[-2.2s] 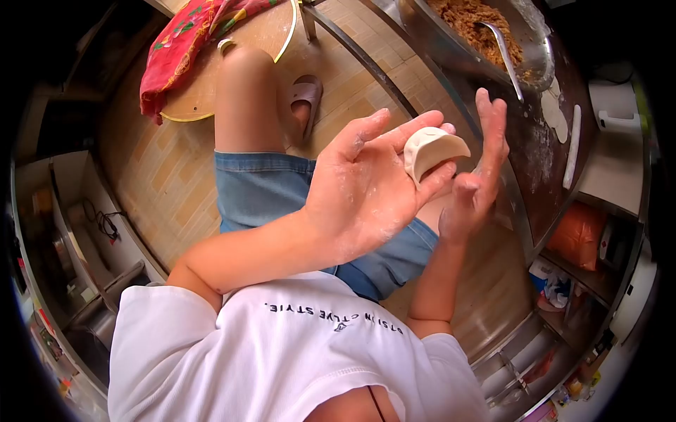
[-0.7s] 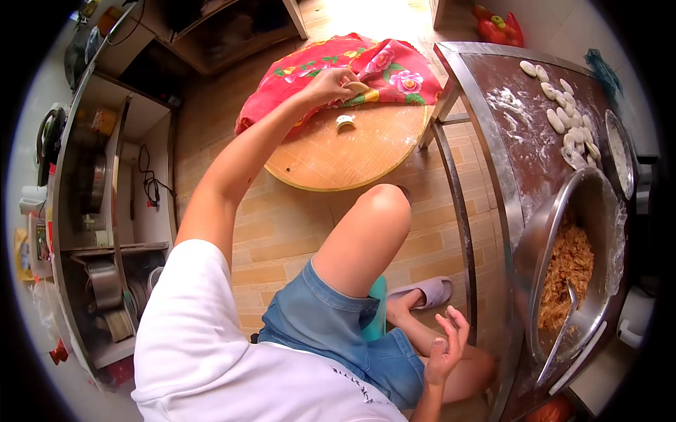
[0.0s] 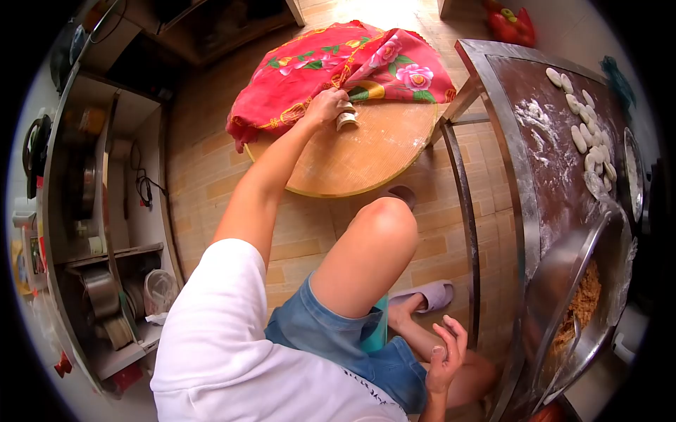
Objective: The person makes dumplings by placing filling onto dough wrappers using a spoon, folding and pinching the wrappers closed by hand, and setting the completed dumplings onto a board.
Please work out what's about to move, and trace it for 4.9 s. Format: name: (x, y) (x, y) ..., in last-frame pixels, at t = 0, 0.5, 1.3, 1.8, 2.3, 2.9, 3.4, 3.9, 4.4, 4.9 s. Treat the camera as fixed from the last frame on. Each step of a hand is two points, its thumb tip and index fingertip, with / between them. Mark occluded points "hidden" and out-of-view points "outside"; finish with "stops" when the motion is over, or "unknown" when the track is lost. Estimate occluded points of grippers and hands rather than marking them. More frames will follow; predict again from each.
dough wrapper for a dumpling: (575, 354) (575, 354) (574, 351) outside outside (462, 382) (473, 374) (489, 387) (486, 408) outside
metal spoon: (570, 348) (570, 348) (570, 348) (570, 348) (570, 348) (572, 350) (566, 328) (566, 352) (569, 354) (537, 388)
left hand: (348, 107)/(346, 99) (468, 313)/(502, 249) (463, 413)/(492, 379) (495, 405)/(498, 413) (480, 409)/(492, 405) (475, 382)/(488, 362) (489, 372)/(491, 363) (501, 399)/(514, 369) (494, 420)/(513, 392) (512, 411)/(533, 406)
right hand: (438, 345)/(437, 328) (577, 406)/(578, 398) (579, 346)/(582, 344) outside outside (549, 391)/(566, 379) (569, 353)/(570, 342) (596, 379)/(579, 369) (591, 390)/(578, 376) outside/(543, 415)

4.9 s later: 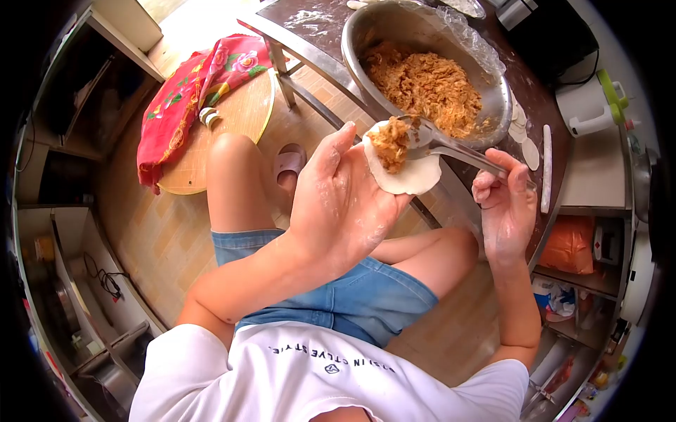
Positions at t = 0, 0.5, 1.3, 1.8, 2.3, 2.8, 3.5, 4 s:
dough wrapper for a dumpling: (402, 160) (381, 158) (389, 177) (385, 178) (382, 181) (382, 196) (382, 190) (357, 178)
metal spoon: (461, 153) (426, 193) (481, 174) (470, 197) (455, 199) (452, 204) (472, 186) (496, 71)
left hand: (354, 123)/(415, 126) (355, 137)/(393, 133) (353, 139)/(405, 147) (349, 138)/(403, 147) (346, 136)/(405, 152) (346, 136)/(408, 168) (349, 140)/(404, 166) (335, 151)/(368, 161)
right hand: (526, 167)/(484, 152) (437, 273)/(439, 240) (570, 219)/(526, 191) (559, 226)/(515, 211) (532, 272)/(497, 230) (526, 303)/(505, 245) (569, 222)/(524, 202) (553, 81)/(526, 77)

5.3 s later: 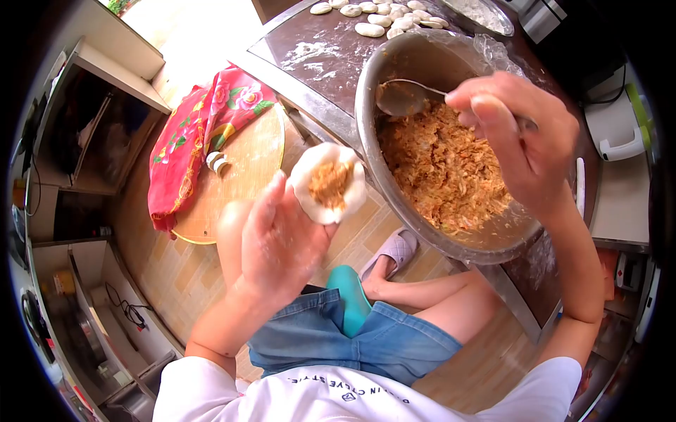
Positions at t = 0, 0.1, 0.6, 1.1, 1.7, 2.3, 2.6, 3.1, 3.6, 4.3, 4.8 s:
dough wrapper for a dumpling: (328, 183) (326, 172) (308, 245) (307, 276) (311, 297) (325, 297) (365, 345) (404, 402) (411, 406) outside (409, 399)
metal spoon: (435, 93) (438, 119) (392, 282) (404, 301) (418, 307) (540, 149) (475, 259) (462, 377) stops
left hand: (279, 172)/(334, 157) (268, 159)/(329, 144) (239, 211)/(332, 195) (234, 242)/(335, 231) (231, 255)/(345, 249) (241, 265)/(350, 246) (292, 315)/(395, 304) outside/(432, 373) (414, 409)/(434, 394) (416, 421)/(430, 399) (396, 403)/(405, 390)
right hand: (485, 96)/(467, 91) (506, 156)/(484, 139) (447, 319)/(423, 335) (466, 340)/(433, 358) (461, 344)/(438, 360) (598, 236)/(585, 186) (462, 318)/(496, 242) (409, 403)/(425, 410) (421, 416)/(440, 414) outside outside/(470, 402)

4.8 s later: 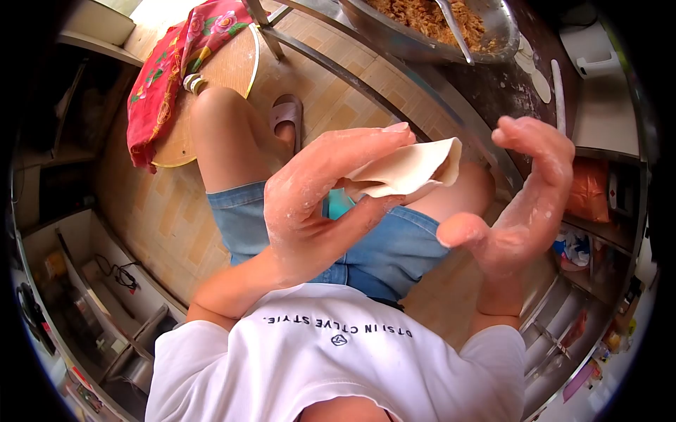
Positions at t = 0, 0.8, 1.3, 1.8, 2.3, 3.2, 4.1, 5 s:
dough wrapper for a dumpling: (409, 169) (412, 182) (430, 197) (425, 197) (418, 195) (398, 191) (411, 197) (411, 203)
left hand: (395, 198)/(397, 131) (395, 191)/(393, 149) (409, 201)/(414, 175) (397, 205)/(422, 159) (404, 212)/(418, 158) (408, 218)/(397, 107) (387, 208)/(385, 156) (396, 222)/(430, 164)
right hand: (426, 233)/(493, 140) (430, 199)/(458, 194) (426, 215)/(481, 179) (431, 212)/(476, 180) (412, 233)/(466, 172) (388, 240)/(446, 182) (375, 284)/(443, 180) (375, 277)/(424, 175)

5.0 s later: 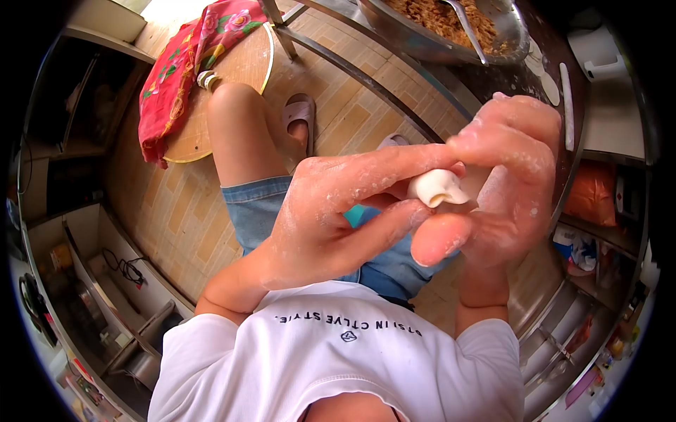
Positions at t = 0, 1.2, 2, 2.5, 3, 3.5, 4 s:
dough wrapper for a dumpling: (437, 188) (415, 161) (430, 169) (451, 177) (457, 190) (428, 203) (429, 197)
left hand: (420, 209)/(453, 153) (378, 144)/(423, 120) (406, 163)/(431, 125) (418, 185)/(446, 120) (436, 185)/(453, 143) (360, 113)/(453, 166) (360, 119)/(438, 180)
right hand: (407, 255)/(450, 161) (429, 164)/(425, 133) (448, 169)/(445, 137) (475, 177)/(481, 146) (465, 208)/(464, 176) (440, 225)/(442, 189) (420, 236)/(409, 215)

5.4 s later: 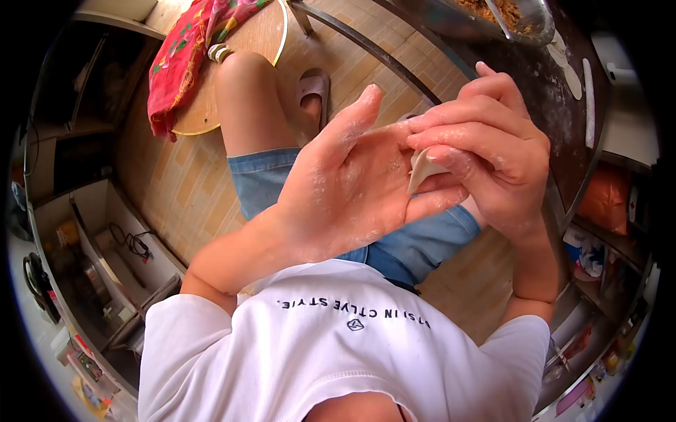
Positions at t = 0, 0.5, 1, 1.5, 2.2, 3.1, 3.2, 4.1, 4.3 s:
dough wrapper for a dumpling: (426, 167) (434, 131) (438, 124) (451, 159) (420, 181) (435, 136) (443, 124) (369, 51) outside
left hand: (360, 82)/(465, 128) (380, 83)/(466, 100) (379, 87)/(450, 95) (362, 58)/(466, 133) (345, 63)/(471, 146) (371, 82)/(461, 102) (369, 82)/(462, 97) (348, 33)/(371, 30) outside
right hand: (435, 169)/(427, 127) (445, 112)/(442, 94) (461, 118)/(463, 106) (447, 223)/(435, 169) (432, 202)/(422, 163) (450, 115)/(427, 88) (457, 114)/(436, 80) (541, 171)/(509, 66) (497, 121)/(475, 85)

